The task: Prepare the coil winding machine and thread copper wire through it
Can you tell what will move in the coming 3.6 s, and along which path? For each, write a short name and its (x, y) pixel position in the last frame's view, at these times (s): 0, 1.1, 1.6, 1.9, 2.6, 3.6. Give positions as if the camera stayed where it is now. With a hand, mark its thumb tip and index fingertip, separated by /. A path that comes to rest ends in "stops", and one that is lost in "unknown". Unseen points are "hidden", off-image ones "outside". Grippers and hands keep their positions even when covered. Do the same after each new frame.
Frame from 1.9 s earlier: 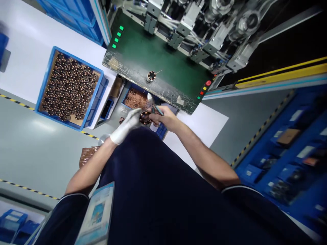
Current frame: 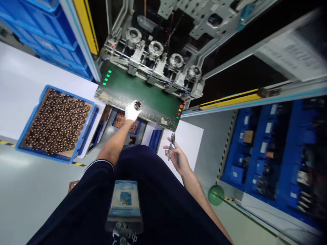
copper-wound stator: (137, 105) (143, 144) (132, 131) (132, 125) (150, 144) (146, 145)
blue-handled wire cutters: (171, 145) (166, 146) (145, 141) (142, 132) (165, 131) (168, 149)
left hand: (142, 110)/(137, 100) (157, 145)/(145, 128) (137, 134)/(131, 128) (136, 127)/(129, 123) (153, 153)/(151, 146) (158, 153)/(152, 148)
right hand: (171, 150)/(168, 140) (165, 156)/(154, 141) (140, 136)/(138, 140) (138, 127)/(137, 131) (155, 156)/(151, 138) (169, 152)/(154, 143)

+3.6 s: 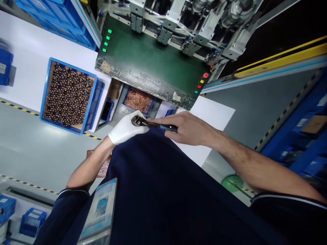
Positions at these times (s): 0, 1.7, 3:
copper-wound stator: (138, 121) (148, 111) (82, 133)
blue-handled wire cutters: (161, 126) (156, 104) (158, 82)
right hand: (165, 129)/(147, 119) (149, 114)/(149, 112) (143, 102)/(146, 94)

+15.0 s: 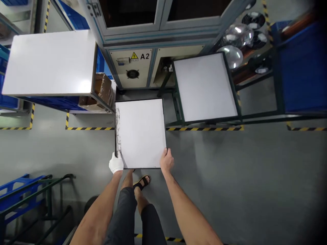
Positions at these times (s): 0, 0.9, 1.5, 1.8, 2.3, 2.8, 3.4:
small stand with scuffed white top: (141, 134) (212, 194) outside outside outside outside outside
left hand: (118, 151)/(117, 154) (178, 171)/(173, 166) (314, 177)/(290, 174) outside outside outside outside
right hand: (164, 149)/(165, 150) (205, 232)/(194, 225) outside/(304, 238) outside outside outside outside

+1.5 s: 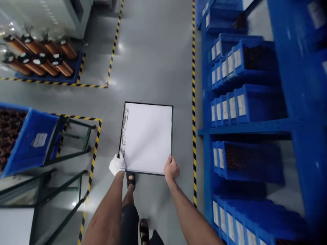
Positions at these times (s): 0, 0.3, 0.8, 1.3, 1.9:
small stand with scuffed white top: (147, 138) (147, 101) (149, 45) outside outside
left hand: (121, 151)/(121, 156) (122, 108)/(123, 117) (130, 53)/(131, 64) (135, 1)/(136, 15) outside
right hand: (171, 156)/(169, 158) (168, 113)/(166, 119) (170, 51)/(170, 61) (172, 2)/(171, 14) outside

